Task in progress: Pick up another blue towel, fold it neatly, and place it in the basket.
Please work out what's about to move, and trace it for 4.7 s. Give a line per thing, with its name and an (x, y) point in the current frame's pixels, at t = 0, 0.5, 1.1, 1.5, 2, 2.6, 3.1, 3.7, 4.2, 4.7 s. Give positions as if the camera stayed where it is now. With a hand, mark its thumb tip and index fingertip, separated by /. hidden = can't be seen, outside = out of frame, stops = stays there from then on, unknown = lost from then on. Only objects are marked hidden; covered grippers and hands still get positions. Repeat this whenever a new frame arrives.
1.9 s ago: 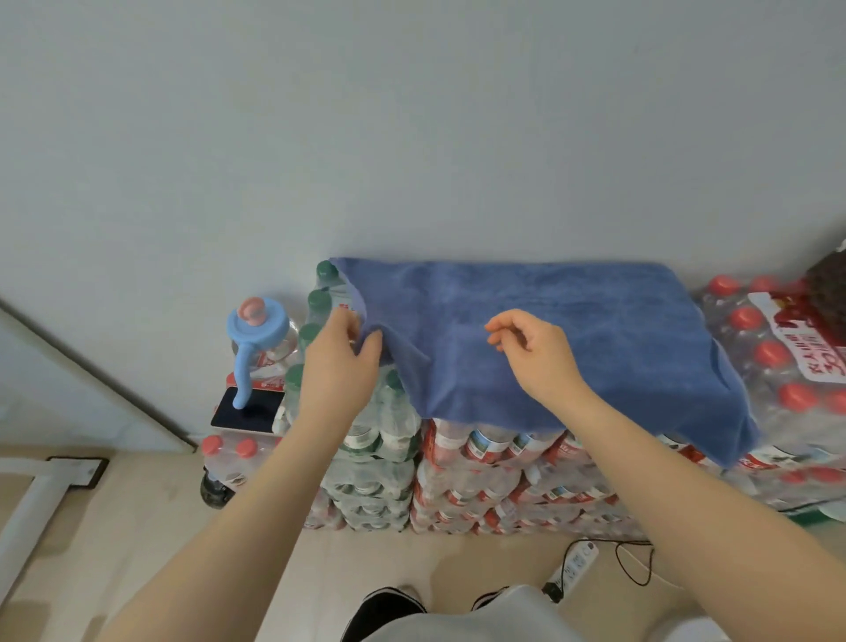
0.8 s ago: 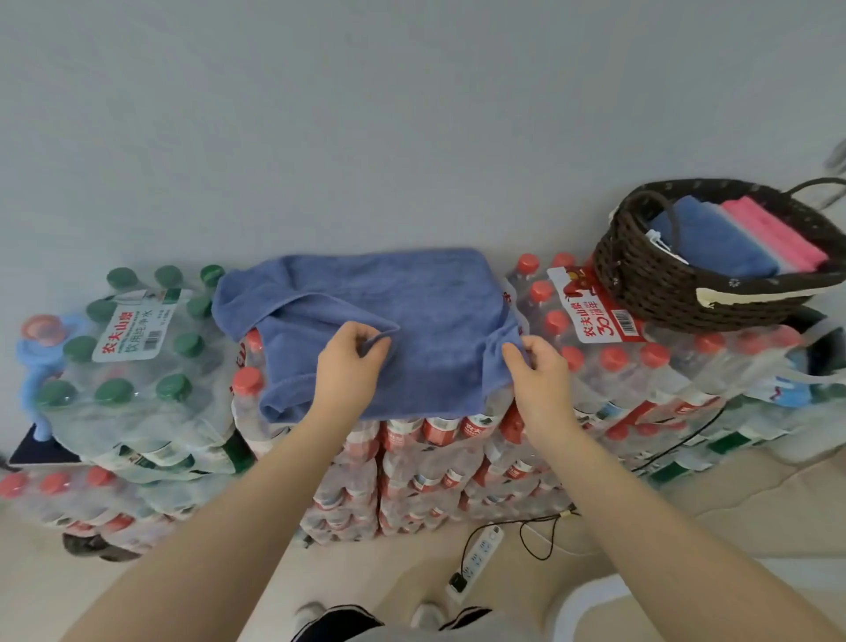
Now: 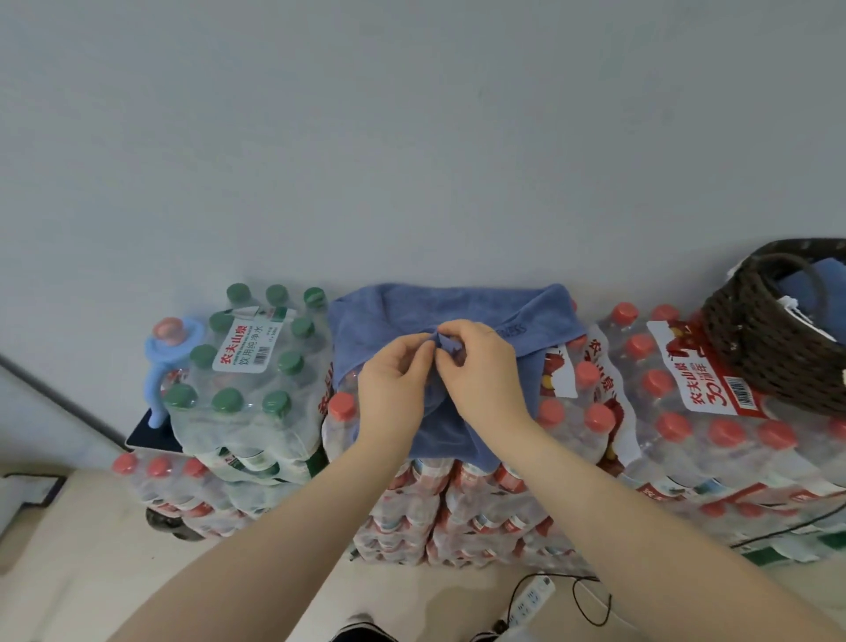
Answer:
blue towel: (447, 342) (435, 335) (423, 342) (416, 277) (378, 196) (359, 250) (331, 267) (379, 340) (404, 542) (412, 400)
left hand: (428, 339)/(443, 335) (430, 334)/(442, 334) (413, 264)/(415, 263) (395, 157)/(416, 135) (280, 58)/outside (233, 90)/(253, 60) (178, 150)/(196, 121) (188, 200)/(186, 177) (266, 350)/(265, 376) (321, 301)/(332, 304)
right hand: (442, 339)/(436, 328) (438, 339)/(424, 329) (445, 353)/(455, 318) (411, 282)/(460, 249) (539, 210)/(526, 217) (488, 242)/(482, 196) (490, 213)/(469, 195) (658, 256)/(634, 244) (630, 415)/(623, 426) (537, 325)/(520, 317)

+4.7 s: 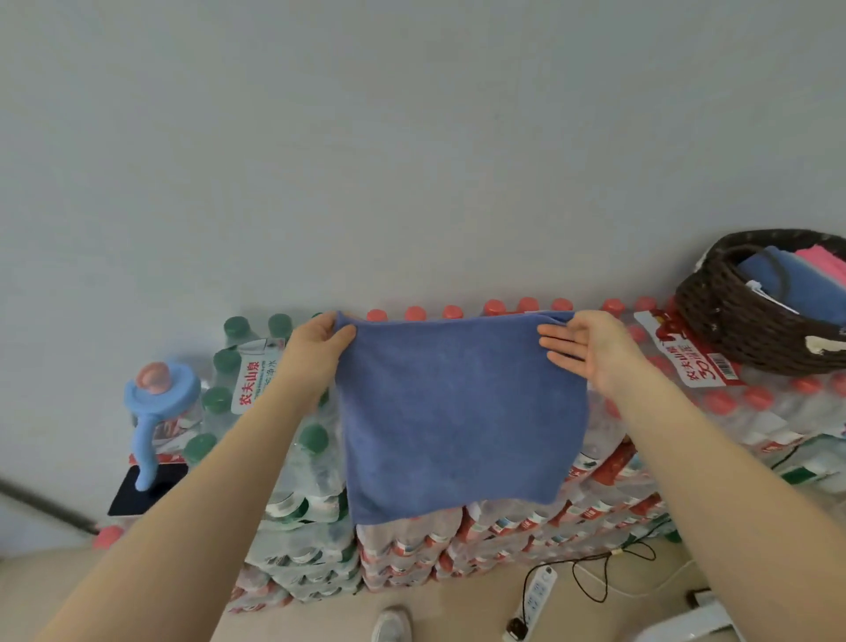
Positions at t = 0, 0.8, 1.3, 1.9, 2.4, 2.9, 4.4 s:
blue towel: (460, 413) (461, 386) (469, 384) (479, 394) (500, 406) (533, 397) (479, 358)
left hand: (352, 326)/(366, 327) (376, 295)/(356, 290) (401, 385)/(384, 358) (384, 467)/(381, 472) (411, 474)/(404, 470) (417, 479)/(427, 429) (422, 315)/(420, 305)
right hand: (566, 326)/(549, 321) (522, 309)/(543, 276) (545, 387)/(549, 351) (577, 433)/(584, 436) (624, 447)/(615, 449) (654, 402)/(639, 382) (517, 300)/(525, 281)

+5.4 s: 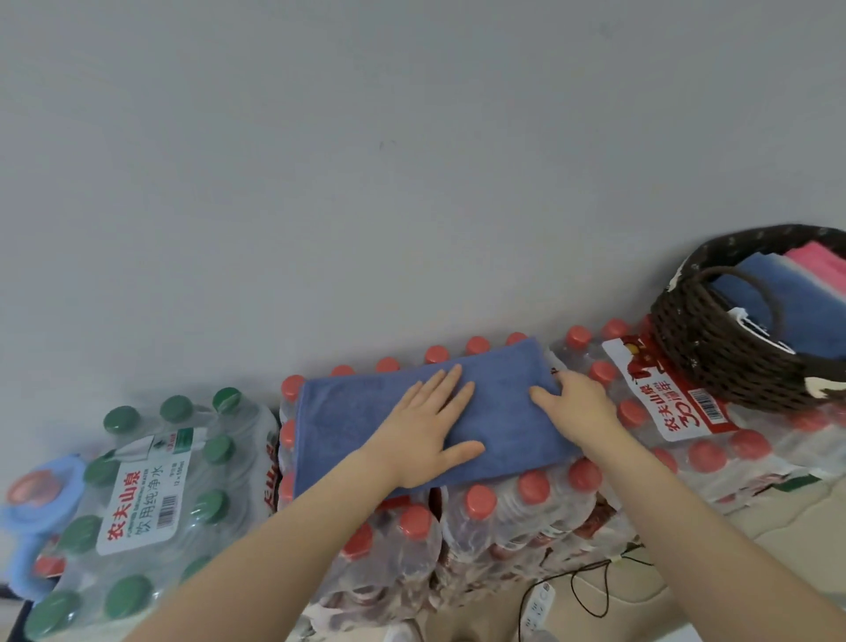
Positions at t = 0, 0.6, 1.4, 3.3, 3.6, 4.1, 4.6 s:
blue towel: (436, 417) (512, 402) (473, 422) (518, 404) (516, 407) (516, 405) (589, 383)
left hand: (489, 449)/(472, 373) (575, 426)/(551, 359) (476, 355)/(470, 332) (503, 369)/(494, 361) (528, 390)/(554, 365) (503, 366)/(522, 353) (534, 389)/(555, 356)
right hand: (531, 388)/(548, 400) (598, 353)/(591, 346) (489, 406)/(487, 356) (548, 383)/(548, 377) (544, 435)/(544, 418) (508, 468)/(534, 417) (643, 397)/(642, 384)

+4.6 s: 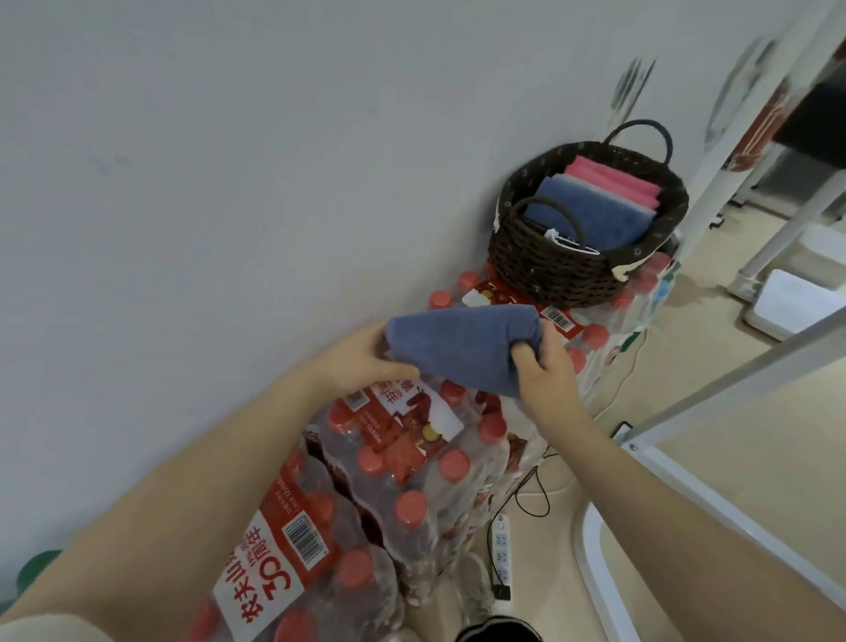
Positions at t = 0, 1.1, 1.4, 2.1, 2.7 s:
blue towel: (465, 344) (572, 217) (566, 231) (563, 220) (563, 211)
left hand: (420, 373)/(427, 331) (542, 209)/(558, 181) (527, 228)/(535, 202) (534, 222)/(531, 220) (525, 224)/(527, 180)
right hand: (512, 337)/(507, 326) (588, 229)/(620, 221) (594, 237)/(607, 208) (566, 246)/(556, 265) (573, 257)/(572, 229)

